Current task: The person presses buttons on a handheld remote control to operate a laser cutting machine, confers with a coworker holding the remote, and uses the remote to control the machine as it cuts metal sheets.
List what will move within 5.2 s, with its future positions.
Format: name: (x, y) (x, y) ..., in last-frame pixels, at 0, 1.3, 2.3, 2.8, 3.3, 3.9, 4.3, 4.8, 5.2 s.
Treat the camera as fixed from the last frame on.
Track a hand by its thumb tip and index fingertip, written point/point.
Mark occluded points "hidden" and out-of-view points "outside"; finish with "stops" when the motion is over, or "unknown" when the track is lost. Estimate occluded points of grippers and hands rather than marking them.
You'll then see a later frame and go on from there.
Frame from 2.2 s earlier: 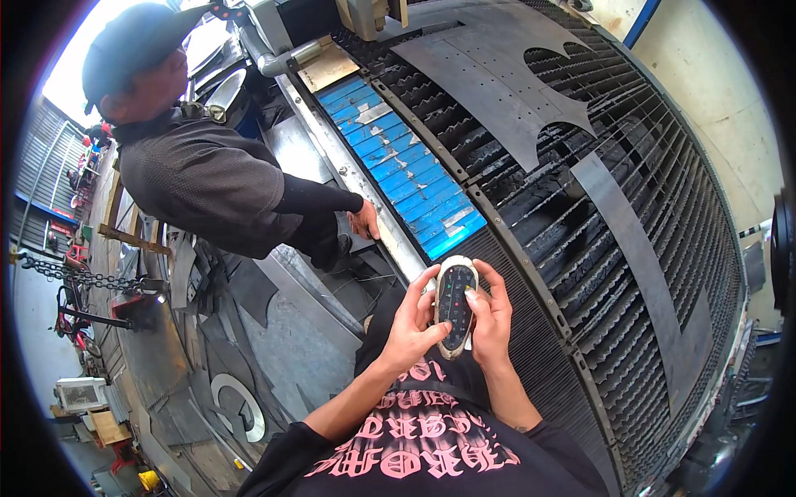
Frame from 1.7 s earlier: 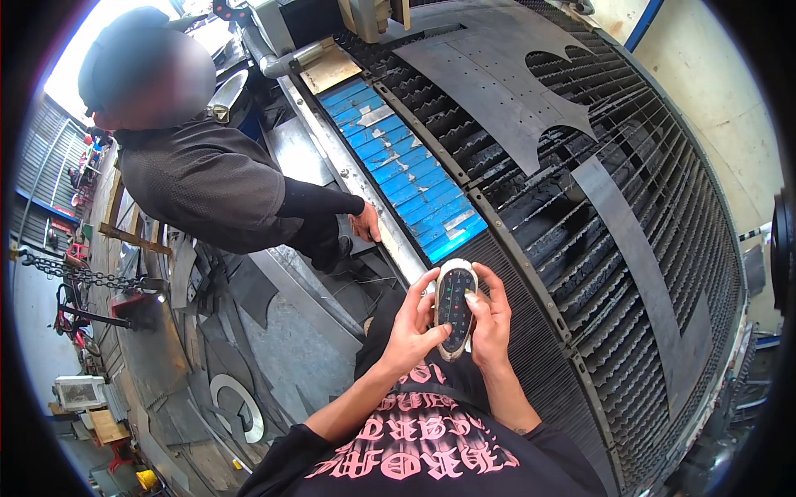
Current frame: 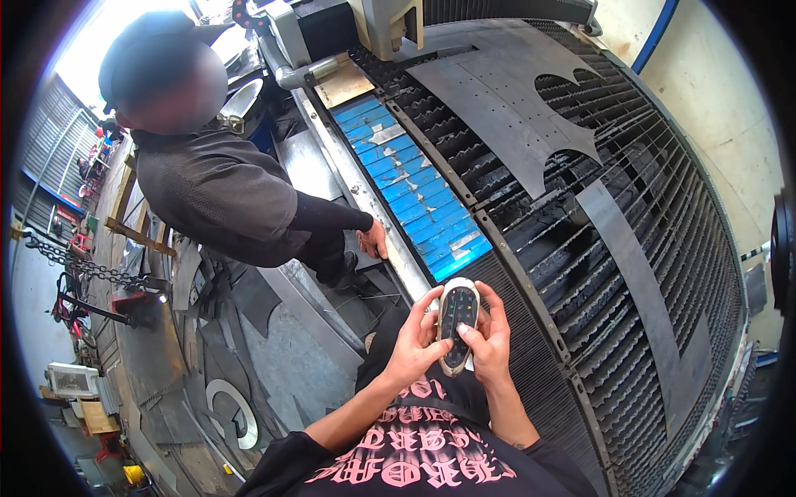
white oval remote control with dark keypad: (458, 326) (456, 316) (486, 243) (299, 265) (219, 374) outside outside outside outside
left hand: (451, 343)/(439, 288) (440, 346)/(435, 283) (463, 309)/(444, 184) (316, 318)/(269, 249) (253, 392)/(214, 385) outside outside (339, 480)/(343, 476) (339, 474)/(342, 470)
right hand: (463, 327)/(479, 284) (457, 314)/(479, 269) (486, 243)/(528, 166) (300, 262)/(298, 201) (233, 372)/(213, 350) outside/(231, 493) outside outside outside

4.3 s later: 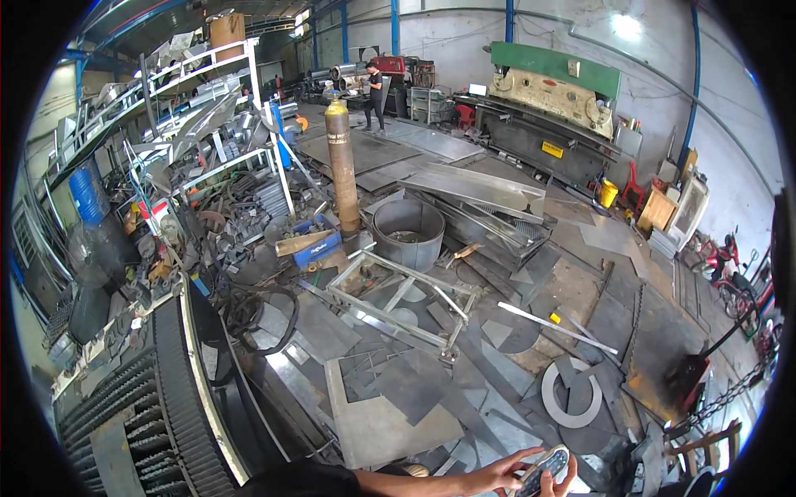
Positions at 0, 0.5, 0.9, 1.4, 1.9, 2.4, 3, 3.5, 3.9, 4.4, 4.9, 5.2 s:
white oval remote control with dark keypad: (544, 472) (547, 464) (531, 475) (518, 486) (511, 488) (515, 475) (515, 485) (524, 481) (546, 470) (532, 459) (524, 462) (519, 467)
left hand: (516, 484)/(538, 449) outside outside (486, 484)/(480, 485) (494, 425)/(500, 433) (493, 447)/(487, 459) (500, 471)/(501, 476) (497, 446)/(498, 470) (500, 406)/(494, 430) (503, 431)/(495, 445) (501, 448)/(503, 452) (498, 455)/(503, 456)
right hand: (546, 473)/(569, 456) (546, 472)/(572, 450) (535, 476)/(559, 458) (522, 486)/(550, 472) (513, 489)/(544, 476) (520, 475)/(549, 462) (519, 484)/(546, 474) (529, 480)/(555, 470) (550, 467)/(576, 458) (534, 458)/(559, 444) (525, 464)/(556, 452) (526, 462)/(553, 452)

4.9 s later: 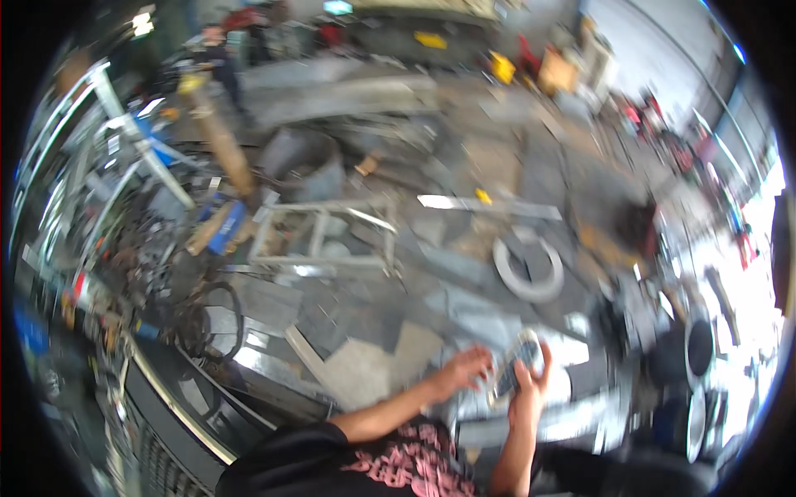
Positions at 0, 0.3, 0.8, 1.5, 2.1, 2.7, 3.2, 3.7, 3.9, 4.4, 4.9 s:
white oval remote control with dark keypad: (515, 365) (512, 375) (511, 373) (518, 342) (531, 347) (515, 342) (503, 347) (503, 344) (504, 346) (505, 345) (513, 354)
left hand: (484, 359)/(488, 360) (485, 370)/(490, 368) (489, 380)/(496, 371) (462, 314)/(478, 311) (499, 324)/(492, 351) (476, 334)/(477, 349) (478, 343)/(479, 357) (476, 340)/(480, 352) (472, 337)/(474, 350) (477, 343)/(480, 353) (479, 353)/(478, 365)
right hand: (516, 368)/(543, 344) (517, 369)/(541, 347) (517, 373)/(543, 349) (522, 338)/(541, 315) (536, 344)/(553, 322) (520, 337)/(536, 313) (506, 342)/(526, 317) (507, 344)/(525, 318) (505, 344)/(521, 319) (512, 340)/(526, 321) (518, 350)/(539, 327)

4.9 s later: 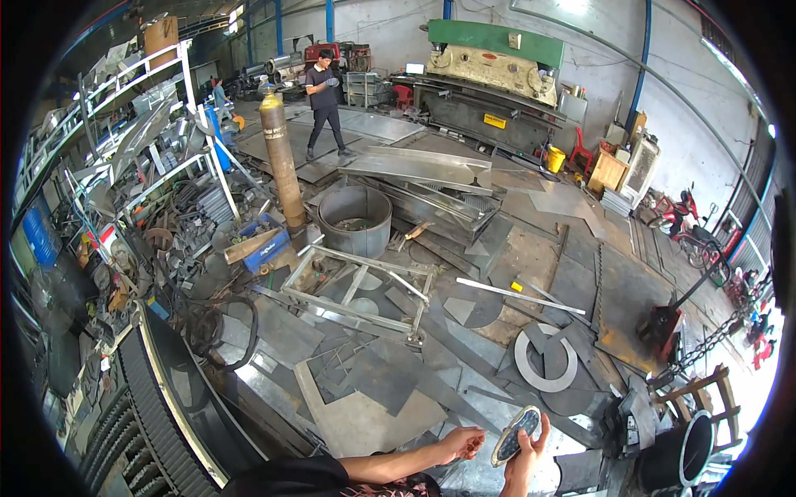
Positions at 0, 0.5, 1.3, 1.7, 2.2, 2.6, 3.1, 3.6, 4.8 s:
white oval remote control with dark keypad: (516, 435) (527, 453) (570, 464) (585, 463) (648, 441) (668, 431) (668, 436) (667, 445) (655, 469)
left hand: (484, 430)/(480, 441) (487, 449)/(484, 458) (474, 453)/(470, 461) (438, 457)/(440, 459) (343, 464)/(403, 465) (352, 462)/(402, 465) (356, 466)/(406, 468) (354, 467)/(405, 469) (349, 472)/(403, 473)
right hand: (521, 432)/(545, 415) (529, 452)/(557, 437) (571, 461)/(599, 453) (587, 462)/(616, 454) (646, 442)/(681, 432) (667, 434)/(705, 421) (668, 436)/(704, 425) (664, 447)/(699, 433) (656, 467)/(687, 457)

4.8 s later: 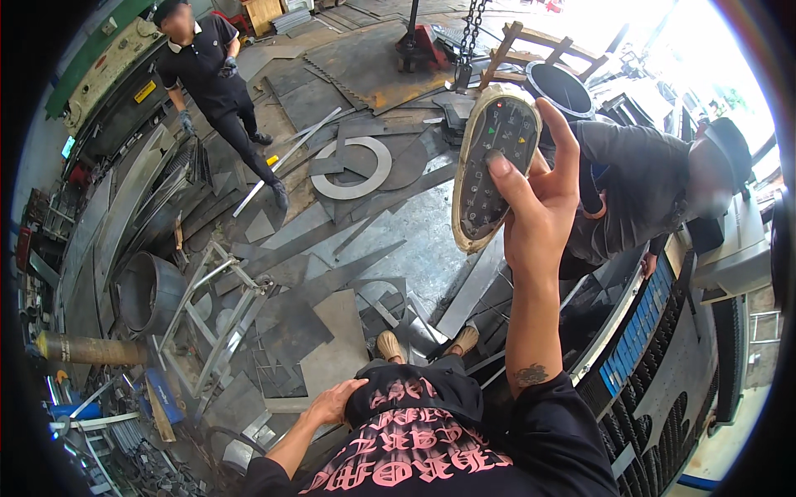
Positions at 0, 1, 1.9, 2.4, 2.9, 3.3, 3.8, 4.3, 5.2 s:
white oval remote control with dark keypad: (494, 166) (502, 183) (544, 230) (527, 255) stops
left hand: (352, 426)/(366, 381) (349, 426)/(366, 384) (358, 396)/(376, 363) (378, 405)/(396, 370) (384, 392)/(403, 358) (386, 390)/(416, 363) (381, 394)/(411, 354) (381, 398)/(410, 358) (382, 401)/(409, 362)
right hand: (496, 160)/(536, 106) (501, 177)/(537, 134) (540, 230)/(568, 197) (547, 269)/(550, 257) (566, 302)/(559, 295) (708, 343)/(705, 336) (613, 307)/(605, 315) (537, 313)/(532, 323) (488, 358)/(490, 365)

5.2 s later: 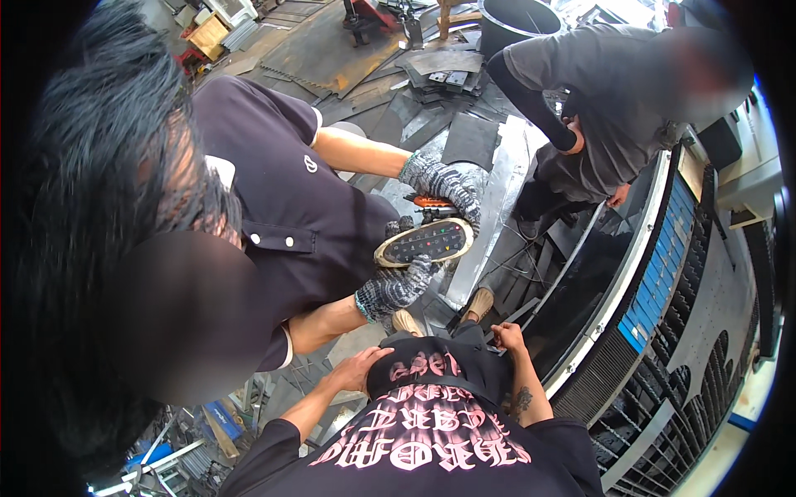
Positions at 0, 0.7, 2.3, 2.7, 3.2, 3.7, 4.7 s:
right hand: (492, 326)/(495, 334) (486, 330)/(486, 330) (482, 330)/(480, 329) (481, 328)/(481, 326) (479, 329)/(478, 328) (484, 323)/(482, 322) (484, 313)/(482, 306)

